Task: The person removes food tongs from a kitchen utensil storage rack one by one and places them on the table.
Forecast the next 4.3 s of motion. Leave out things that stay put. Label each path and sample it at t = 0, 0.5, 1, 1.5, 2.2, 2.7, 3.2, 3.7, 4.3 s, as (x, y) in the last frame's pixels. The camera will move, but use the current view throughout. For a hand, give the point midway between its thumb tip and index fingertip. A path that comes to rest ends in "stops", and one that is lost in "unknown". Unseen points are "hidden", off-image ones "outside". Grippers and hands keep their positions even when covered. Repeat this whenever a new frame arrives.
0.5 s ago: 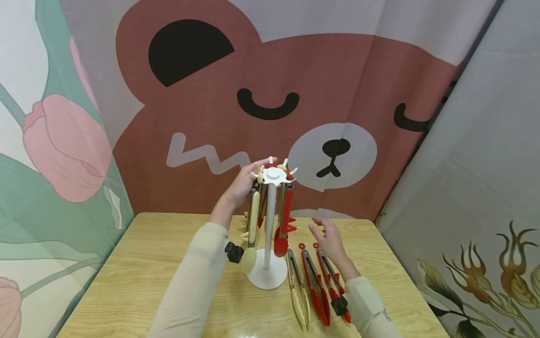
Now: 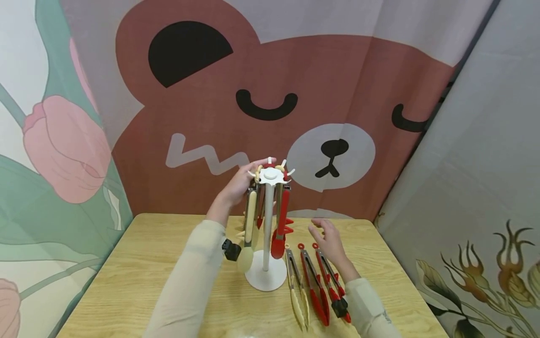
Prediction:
red silicone-tipped tongs: (282, 218) (282, 218) (282, 218) (282, 218) (282, 218) (282, 218) (273, 212) stops
left hand: (271, 162) (264, 158) (283, 164) (284, 174) stops
right hand: (312, 225) (310, 226) (308, 224) (306, 222) (297, 208) (286, 206) (282, 208) stops

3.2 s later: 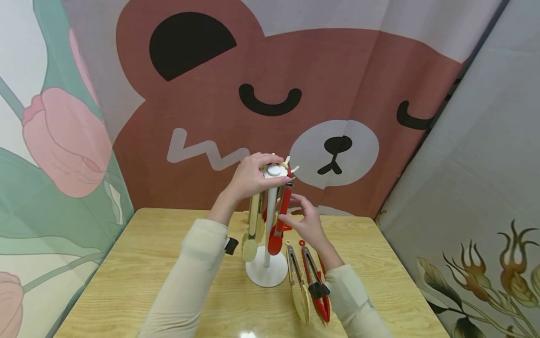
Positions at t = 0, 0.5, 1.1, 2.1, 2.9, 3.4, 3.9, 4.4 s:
red silicone-tipped tongs: (282, 214) (282, 215) (284, 214) (288, 212) (294, 209) (303, 208) (311, 209) (318, 212)
right hand: (285, 206) (284, 207) (285, 206) (290, 202) (297, 199) (306, 199) (313, 200) (319, 203)

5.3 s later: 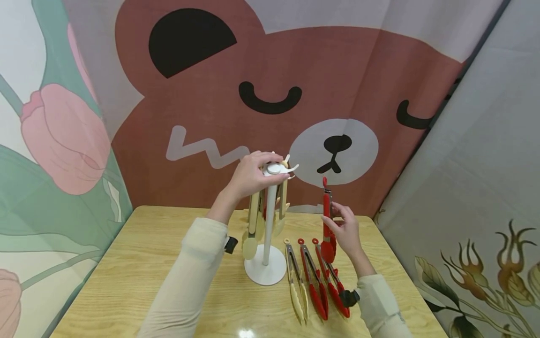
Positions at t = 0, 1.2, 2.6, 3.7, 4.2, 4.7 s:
red silicone-tipped tongs: (328, 221) (346, 238) (351, 256) (347, 261) (344, 262) (341, 263)
right hand: (328, 211) (344, 224) (349, 239) (346, 248) (342, 253) (340, 255)

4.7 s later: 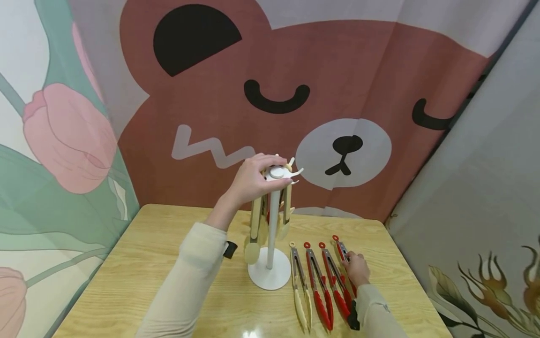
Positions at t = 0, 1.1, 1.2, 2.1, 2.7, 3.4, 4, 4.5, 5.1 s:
left hand: (291, 173) (292, 173) (291, 172) (291, 173) (292, 173) (291, 175) (290, 176) (273, 170) (258, 184)
right hand: (347, 261) (346, 264) (346, 265) (346, 264) (347, 264) (347, 250) (343, 240) (338, 236) (335, 231)

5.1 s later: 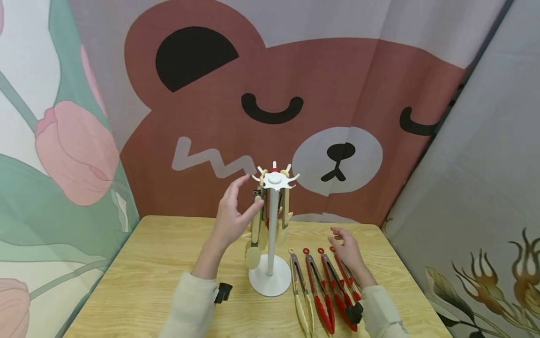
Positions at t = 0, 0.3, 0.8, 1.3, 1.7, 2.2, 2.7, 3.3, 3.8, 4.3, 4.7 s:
left hand: (258, 188) (255, 201) (244, 227) (237, 249) (235, 259) (238, 264) (238, 266) (240, 267) (241, 269) (243, 270) (244, 272)
right hand: (332, 233) (332, 232) (332, 232) (330, 229) (330, 224) (327, 210) (321, 197) (311, 180) (301, 172) (282, 175) (275, 178)

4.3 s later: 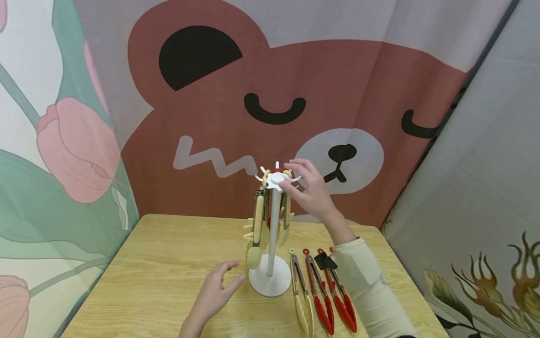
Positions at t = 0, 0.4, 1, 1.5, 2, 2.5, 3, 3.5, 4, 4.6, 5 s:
cream silicone-tipped tongs: (257, 226) (257, 226) (257, 226) (257, 226) (257, 226) (257, 226) (257, 226) (257, 226) (257, 226) (269, 229) (268, 229)
left hand: (244, 270) (245, 272) (244, 273) (247, 275) (249, 277) (249, 279) (252, 261) (262, 233) (267, 229) stops

